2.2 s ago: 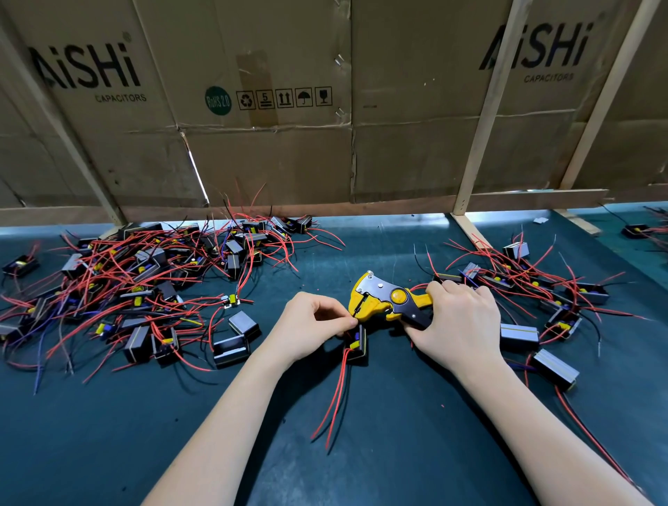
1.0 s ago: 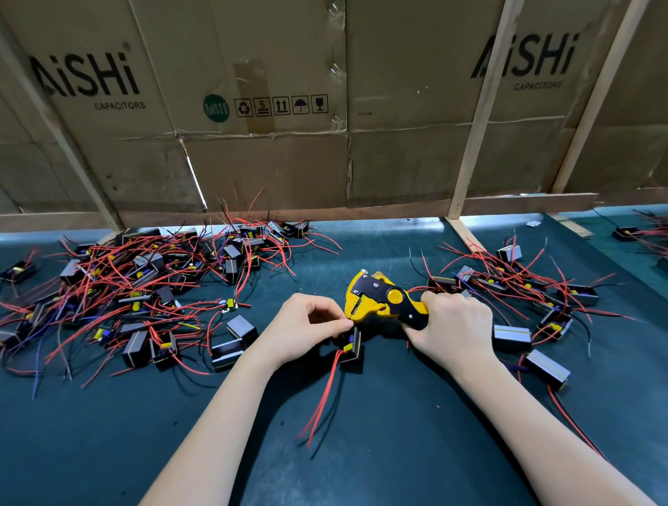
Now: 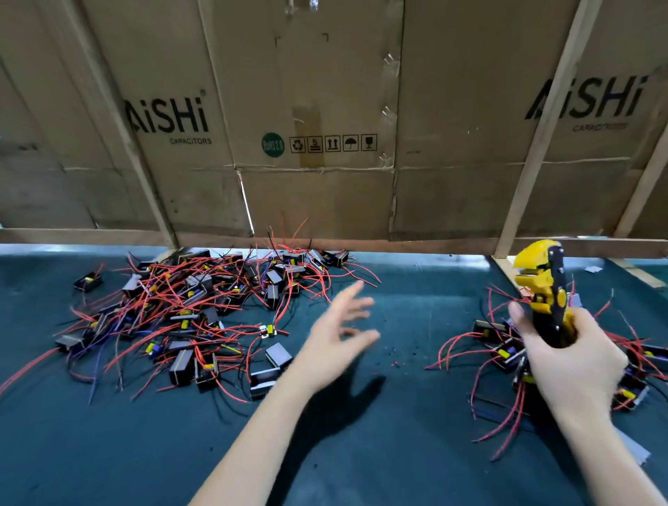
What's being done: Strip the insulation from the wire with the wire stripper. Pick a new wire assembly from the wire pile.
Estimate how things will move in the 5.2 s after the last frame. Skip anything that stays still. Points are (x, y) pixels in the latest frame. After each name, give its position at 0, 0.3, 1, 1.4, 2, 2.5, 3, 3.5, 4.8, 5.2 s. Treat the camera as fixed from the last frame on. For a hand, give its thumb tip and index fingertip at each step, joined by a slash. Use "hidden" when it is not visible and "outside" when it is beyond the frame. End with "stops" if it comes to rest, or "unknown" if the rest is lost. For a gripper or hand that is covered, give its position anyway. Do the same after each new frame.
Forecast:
yellow and black wire stripper: (549, 292) (543, 299) (500, 316) (497, 316) (493, 308) (484, 308) (434, 324) (442, 324) (431, 343) (433, 336)
grey module with red and black wires: (211, 316) (211, 316) (211, 316) (211, 316) (333, 328) (347, 356) (337, 367) (362, 393) (370, 410) (372, 400)
left hand: (372, 335)/(363, 284) (221, 309)/(211, 289) (213, 322)/(192, 312) (208, 321)/(194, 308) (325, 339)/(332, 326) (344, 329)/(324, 340) (360, 342)/(358, 343) (376, 350)/(382, 352) (385, 357)/(380, 368) (386, 349)/(383, 360)
right hand: (517, 304)/(538, 331) (492, 309)/(478, 322) (469, 319)/(463, 340) (470, 321)/(462, 342) (464, 313)/(458, 334) (443, 342)/(452, 346) (420, 354)/(451, 361) (438, 344)/(478, 333) (437, 371)/(481, 363) (439, 364)/(481, 360)

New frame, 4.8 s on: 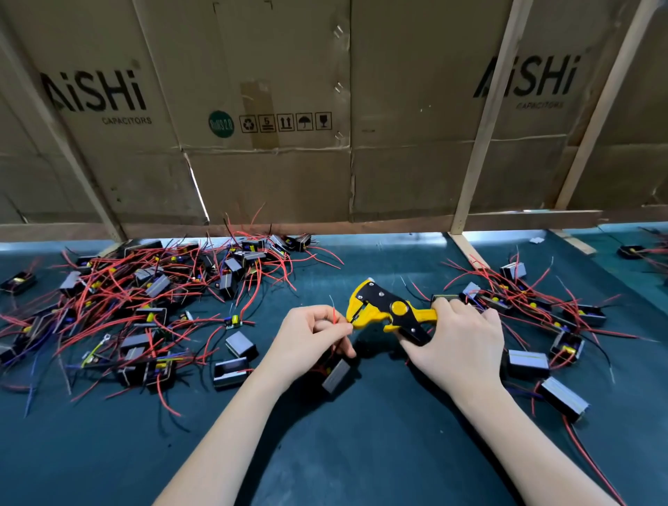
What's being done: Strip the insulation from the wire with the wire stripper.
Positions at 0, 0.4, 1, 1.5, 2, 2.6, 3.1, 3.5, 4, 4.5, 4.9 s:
yellow and black wire stripper: (394, 310) (396, 303) (391, 303) (421, 286) (422, 279) (419, 283) (415, 287) (394, 303) (391, 304) stops
grey module with red and black wires: (334, 376) (335, 366) (327, 365) (328, 361) (326, 363) (308, 371) (316, 369) (315, 362) (314, 367) stops
left hand: (349, 325)/(344, 337) (350, 318)/(347, 329) (346, 323)/(344, 331) (350, 323)/(352, 325) (360, 330)/(354, 323) (366, 320)/(363, 327) (346, 327)/(346, 324) (348, 324)/(351, 329) (348, 326)/(350, 335) stops
right hand: (399, 335)/(439, 325) (401, 329)/(439, 322) (395, 319)/(428, 324) (413, 303)/(447, 313) (415, 300)/(453, 307) (411, 303)/(448, 308) (410, 309)/(446, 302) (401, 326)/(434, 307) (395, 326)/(429, 311) (396, 331)/(429, 322) (393, 338)/(429, 332)

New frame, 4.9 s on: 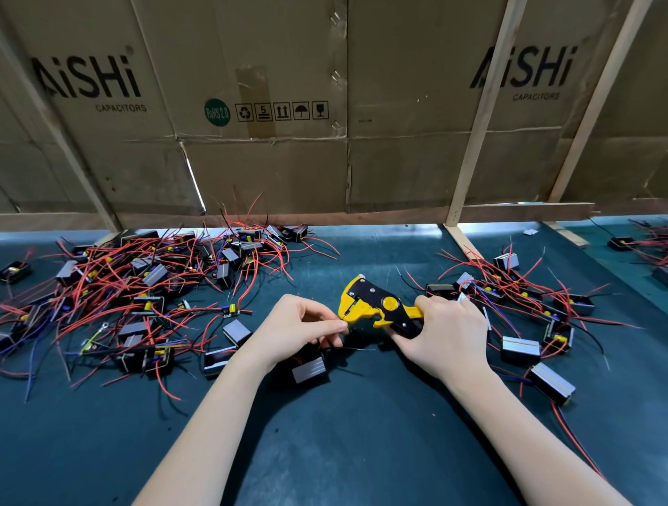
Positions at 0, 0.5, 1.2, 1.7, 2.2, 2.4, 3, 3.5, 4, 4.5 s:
yellow and black wire stripper: (385, 307) (388, 307) (376, 297) (378, 299) (384, 297) (381, 297) (383, 298) (383, 300) (383, 304) (412, 283)
grey module with red and black wires: (308, 369) (313, 370) (312, 364) (315, 373) (315, 373) (317, 371) (317, 374) (320, 375) (315, 376) (284, 371)
left hand: (344, 326)/(346, 336) (351, 323)/(344, 332) (341, 294)/(342, 316) (341, 318)/(340, 321) (341, 327)/(339, 327) (339, 323)/(336, 325) (342, 326)/(339, 328) (342, 325)/(343, 330) (341, 325)/(342, 330) (341, 325)/(336, 332)
right hand: (389, 337)/(425, 331) (393, 341)/(427, 334) (393, 327)/(413, 277) (400, 322)/(427, 297) (404, 322)/(433, 302) (399, 320)/(430, 300) (397, 317)/(432, 303) (403, 325)/(431, 310) (405, 332)/(431, 331) (417, 306)/(451, 309)

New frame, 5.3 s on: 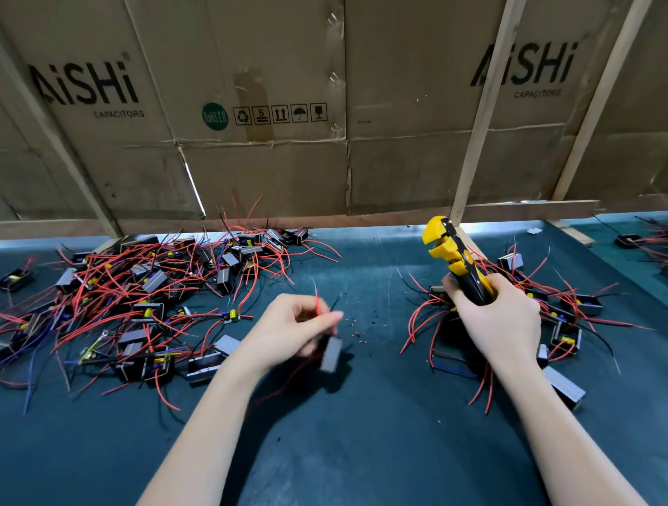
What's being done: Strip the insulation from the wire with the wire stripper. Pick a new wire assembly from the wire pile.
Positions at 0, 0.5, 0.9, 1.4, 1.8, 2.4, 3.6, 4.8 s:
yellow and black wire stripper: (460, 261) (469, 260) (415, 288) (426, 281) (440, 273) (429, 279) (421, 285) (428, 284)
grey module with red and black wires: (330, 354) (432, 339) hidden hidden hidden hidden hidden hidden
grey module with blue, red and black wires: (223, 280) (225, 272) (227, 266) (229, 258) (237, 257) (226, 310) (303, 338) (303, 336)
left hand: (343, 318)/(337, 331) (262, 294)/(256, 271) (235, 296)/(230, 279) (225, 272)/(229, 256) (218, 255)/(224, 250) (236, 306)/(223, 294) (303, 329)/(306, 326) (293, 315)/(277, 322)
right hand: (449, 275)/(473, 299) (450, 279)/(469, 291) (390, 319)/(392, 333) (400, 300)/(416, 310) (415, 297)/(419, 305) (402, 302)/(415, 312) (399, 308)/(413, 311) (409, 307)/(418, 310)

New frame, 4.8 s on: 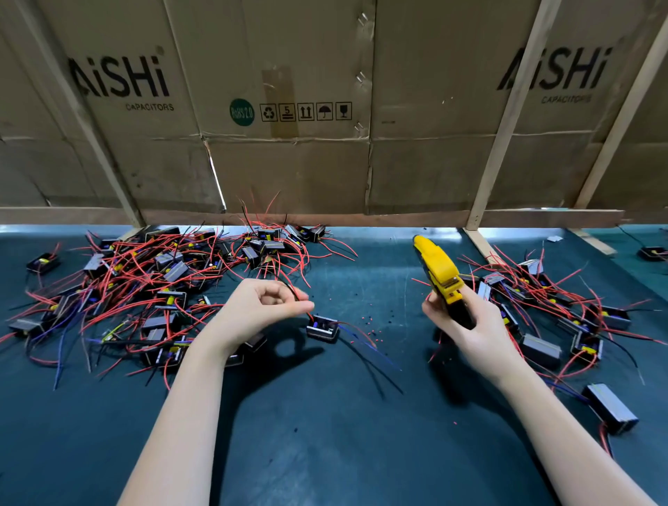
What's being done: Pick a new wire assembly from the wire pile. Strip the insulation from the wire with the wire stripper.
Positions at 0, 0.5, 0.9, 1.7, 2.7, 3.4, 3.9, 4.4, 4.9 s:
yellow and black wire stripper: (447, 284) (422, 288) (425, 285) (421, 289) (422, 290) (410, 294) stops
grey module with blue, red and black wires: (323, 329) (337, 351) (349, 382) (339, 390) (329, 390) (329, 367) (329, 369) stops
left hand: (310, 309)/(295, 315) (317, 289)/(328, 289) (347, 302)/(357, 300) (346, 313)/(348, 303) (362, 308)/(354, 334) (362, 300)/(369, 327) (362, 303)/(380, 327) (363, 302)/(384, 326) (365, 308)/(370, 338)
right hand: (428, 306)/(435, 309) (412, 309)/(430, 305) (424, 308)/(457, 298) (424, 310)/(459, 300) (420, 311)/(461, 305) (414, 320)/(456, 307) (418, 310)/(458, 298) (420, 308)/(459, 300) (418, 312)/(457, 308)

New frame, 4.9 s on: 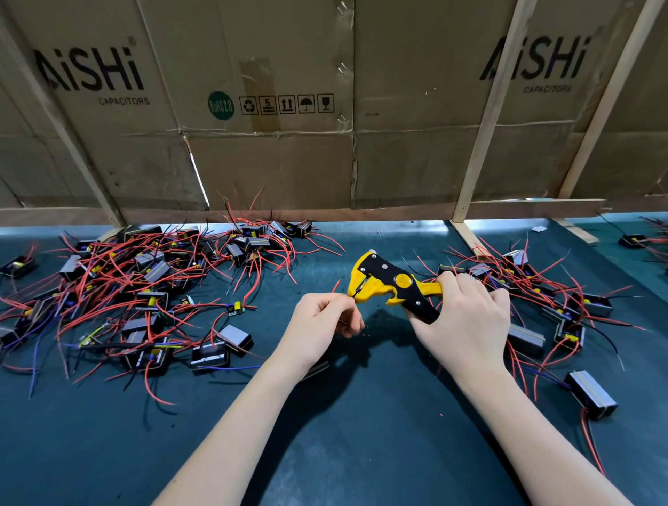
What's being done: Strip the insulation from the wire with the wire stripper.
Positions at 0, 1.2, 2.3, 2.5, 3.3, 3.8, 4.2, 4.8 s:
yellow and black wire stripper: (397, 284) (401, 289) (414, 280) (415, 280) (414, 282) (416, 273) (401, 281) (397, 284)
grey module with blue, red and black wires: (316, 369) (310, 368) (292, 365) (289, 365) (294, 363) (297, 362) (298, 363) (293, 365)
left hand: (351, 303)/(356, 333) (350, 300)/(341, 332) (334, 297)/(347, 309) (337, 293)/(348, 308) (333, 294)/(357, 266) (337, 298)/(351, 316) (345, 294)/(347, 315) (352, 301)/(353, 326)
right hand: (406, 306)/(444, 301) (398, 307)/(444, 316) (410, 298)/(447, 308) (411, 298)/(449, 308) (409, 301)/(448, 309) (414, 292)/(450, 298) (400, 305)/(441, 304) (397, 308)/(438, 303)

